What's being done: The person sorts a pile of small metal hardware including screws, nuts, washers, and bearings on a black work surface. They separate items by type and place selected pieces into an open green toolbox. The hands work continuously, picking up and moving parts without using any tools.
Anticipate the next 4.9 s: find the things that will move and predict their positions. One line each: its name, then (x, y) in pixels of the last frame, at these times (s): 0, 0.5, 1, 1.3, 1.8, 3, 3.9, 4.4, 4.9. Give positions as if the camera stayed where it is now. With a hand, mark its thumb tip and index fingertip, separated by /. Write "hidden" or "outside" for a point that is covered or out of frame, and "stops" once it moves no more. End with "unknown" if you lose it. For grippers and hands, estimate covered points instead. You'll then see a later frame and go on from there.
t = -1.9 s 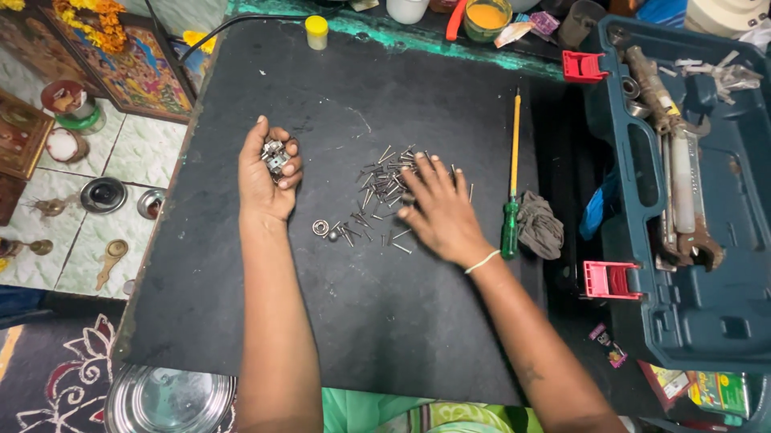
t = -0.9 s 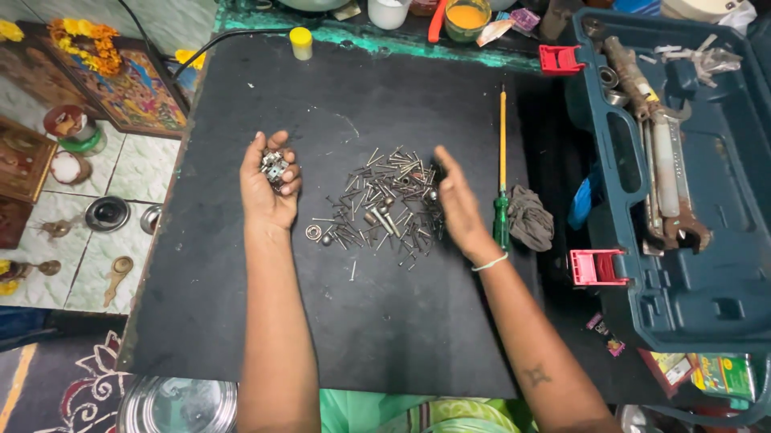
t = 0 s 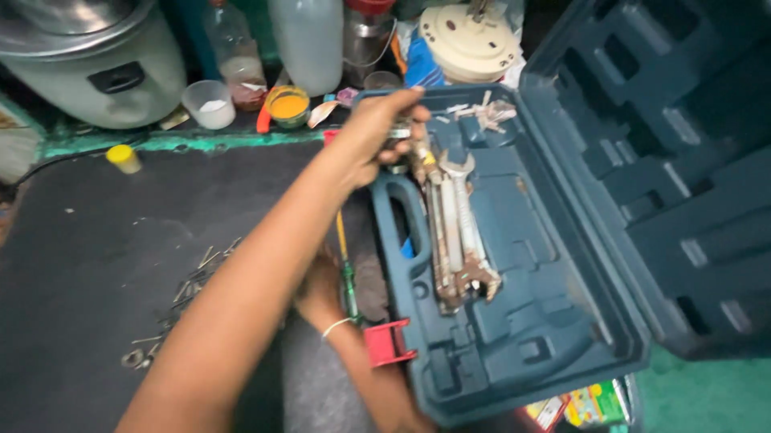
handful of shiny metal fasteners: (399, 132) hidden hidden hidden (470, 117) stops
pile of screws and nails: (193, 295) (193, 295) (193, 295) (193, 295) (193, 295) (222, 272) (193, 279) stops
left hand: (416, 96)/(421, 121) (555, 135)/(543, 127) (505, 111)/(501, 105) (497, 118)/(496, 94) (321, 222)/(311, 192) (276, 308)/(262, 261) (220, 268)/(225, 260) (245, 283)/(240, 269) (169, 248)/(186, 240)
right hand: (287, 251)/(289, 239) (288, 261)/(288, 252) (289, 260)/(288, 253) (301, 250)/(299, 246) (323, 225)/(320, 215) (312, 254)/(313, 240) (281, 270)/(278, 259) (272, 262)/(269, 251) (277, 229)/(269, 225)

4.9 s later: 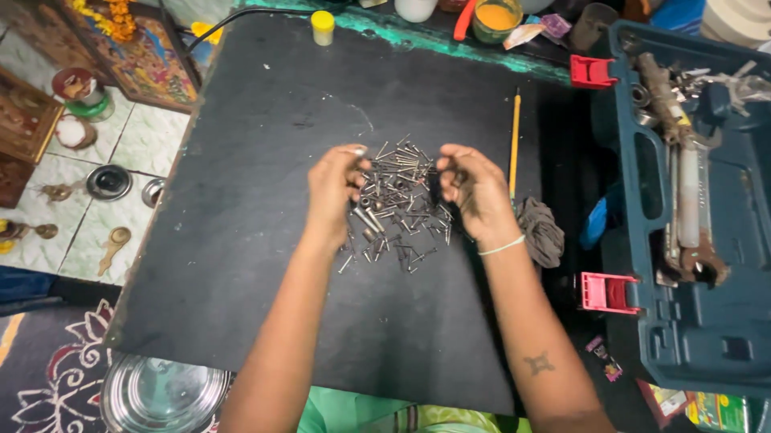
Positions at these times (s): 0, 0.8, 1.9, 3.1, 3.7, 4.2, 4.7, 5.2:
handful of dark metal nuts: hidden (362, 204) (329, 177) hidden hidden hidden hidden (393, 200)
few round metal nuts: hidden hidden (451, 185) hidden (399, 199) (428, 194) (454, 190) hidden
left hand: (355, 156)/(367, 152) (375, 215)/(367, 201) (316, 144)/(342, 143) (337, 230)/(330, 214) (343, 246)/(340, 226) (339, 245)/(335, 226) (365, 212)/(342, 229) (394, 188)/(390, 213)
right hand: (454, 162)/(445, 156) (430, 176)/(425, 171) (469, 161)/(447, 154) (395, 216)/(401, 196) (398, 208)/(405, 190) (433, 182)/(429, 180) (462, 169)/(446, 165) (400, 207)/(397, 203)

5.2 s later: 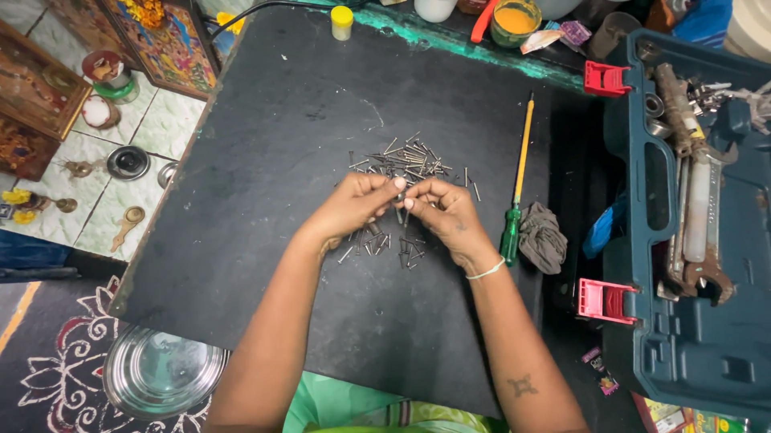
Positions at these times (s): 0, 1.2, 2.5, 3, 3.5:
handful of dark metal nuts: (400, 196) (388, 197) (314, 164) (320, 173) (321, 175)
small dark metal piece: hidden hidden (405, 227) (523, 240) (690, 258)
left hand: (402, 184)/(396, 209) (391, 162)/(400, 182) (304, 122)/(314, 153) (313, 133)/(322, 162) (315, 135)/(324, 164)
right hand: (407, 203)/(405, 199) (489, 160)/(466, 148) (393, 229)/(401, 224) (659, 297)/(677, 274) (669, 267)/(680, 253)

